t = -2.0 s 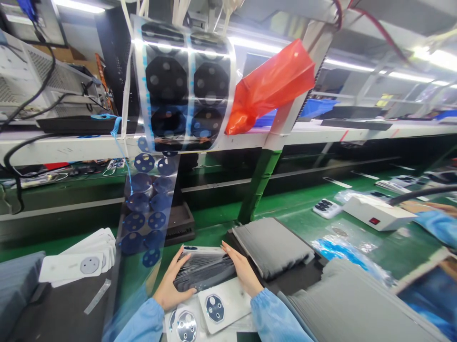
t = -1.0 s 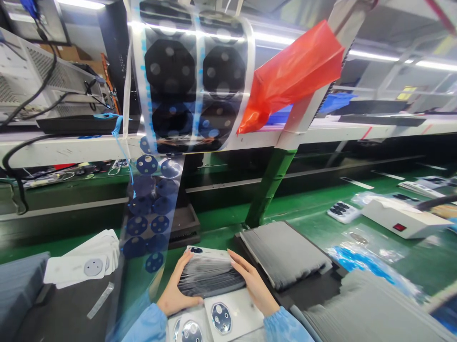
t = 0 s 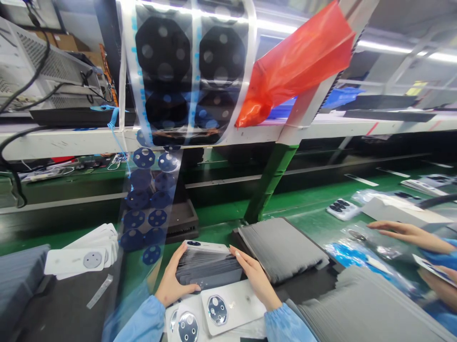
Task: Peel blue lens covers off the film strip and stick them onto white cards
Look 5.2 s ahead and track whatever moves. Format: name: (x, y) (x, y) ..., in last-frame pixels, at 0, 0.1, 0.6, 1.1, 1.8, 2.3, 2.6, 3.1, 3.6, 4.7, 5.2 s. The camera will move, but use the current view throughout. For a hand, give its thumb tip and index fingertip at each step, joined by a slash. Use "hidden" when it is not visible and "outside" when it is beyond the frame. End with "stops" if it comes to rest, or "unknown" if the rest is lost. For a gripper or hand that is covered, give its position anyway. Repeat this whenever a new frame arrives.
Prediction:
right hand: (235, 251)/(228, 248) (239, 252)/(230, 245) (242, 258)/(227, 252) (208, 279)/(203, 262) (216, 264)/(206, 263) (225, 270)/(210, 269) (217, 270)/(204, 271) (213, 245)/(212, 233) (197, 255)/(198, 251) (211, 288)/(214, 243) (221, 241)/(221, 234)

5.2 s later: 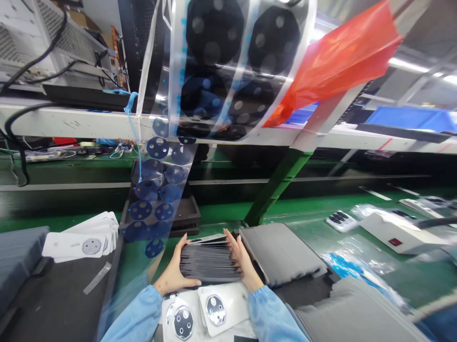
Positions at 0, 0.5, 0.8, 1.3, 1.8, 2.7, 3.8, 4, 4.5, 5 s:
stack of dark-backed phone cover cards: (209, 260) (204, 258) (203, 258) (200, 252) stops
bunch of white cards with lens covers: (225, 307) (225, 307) (225, 307) (225, 307) (225, 307) (225, 307) (220, 296) (213, 286) (216, 274) (218, 272)
left hand: (198, 281)/(185, 233) (197, 279)/(179, 230) (196, 275)/(174, 229) (195, 269)/(175, 231) unknown
right hand: (221, 239)/(221, 231) (212, 238)/(212, 231) (212, 238)/(210, 235) (213, 256)/(212, 231) (212, 269)/(216, 230) (225, 292)/(233, 247) (229, 315)/(205, 280) (217, 301)/(208, 279) (214, 281)/(211, 272) (203, 275)/(202, 266)

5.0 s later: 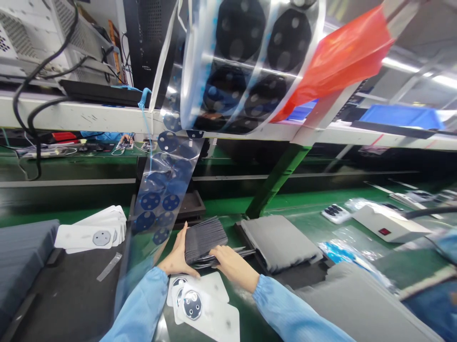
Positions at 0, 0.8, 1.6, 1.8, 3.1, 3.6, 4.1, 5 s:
left hand: (202, 279)/(185, 220) (198, 264)/(187, 221) stops
right hand: (210, 264)/(208, 256) (232, 255)/(241, 229) (241, 233)/(238, 228) unknown

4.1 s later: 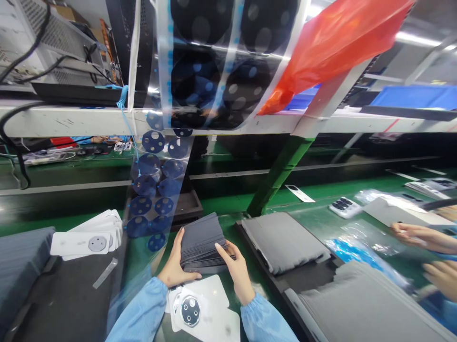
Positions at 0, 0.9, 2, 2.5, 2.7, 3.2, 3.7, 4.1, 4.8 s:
bunch of white cards with lens covers: (203, 312) (203, 312) (202, 315) (208, 315) (212, 317) (221, 295) (215, 277) (213, 271) hidden
left hand: (199, 275)/(180, 228) (199, 274)/(182, 229) (197, 272)/(185, 229) (198, 273)/(185, 228) (198, 273)/(184, 229) (201, 279)/(184, 228) (195, 288)/(186, 230) stops
right hand: (219, 243)/(220, 239) (222, 245)/(220, 235) (203, 338)/(203, 286) (223, 326)/(212, 306) outside/(217, 311) (239, 319)/(217, 286) (230, 276)/(218, 274) (224, 271)/(214, 273) (223, 270)/(207, 270)

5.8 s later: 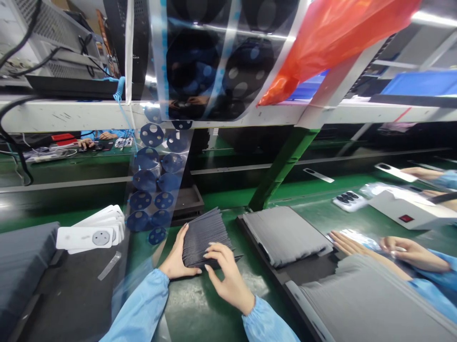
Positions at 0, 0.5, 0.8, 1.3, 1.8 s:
stack of dark-backed phone cover cards: (205, 240) (207, 241) (206, 240) (207, 250) (208, 252)
left hand: (201, 272)/(187, 223) (200, 272)/(186, 223) (201, 273)/(185, 223) (201, 274)/(185, 224) (201, 277)/(194, 234)
right hand: (213, 262)/(208, 256) (232, 243)/(227, 235) (228, 243)/(228, 230) (193, 229)/(190, 219) (191, 232)/(187, 225)

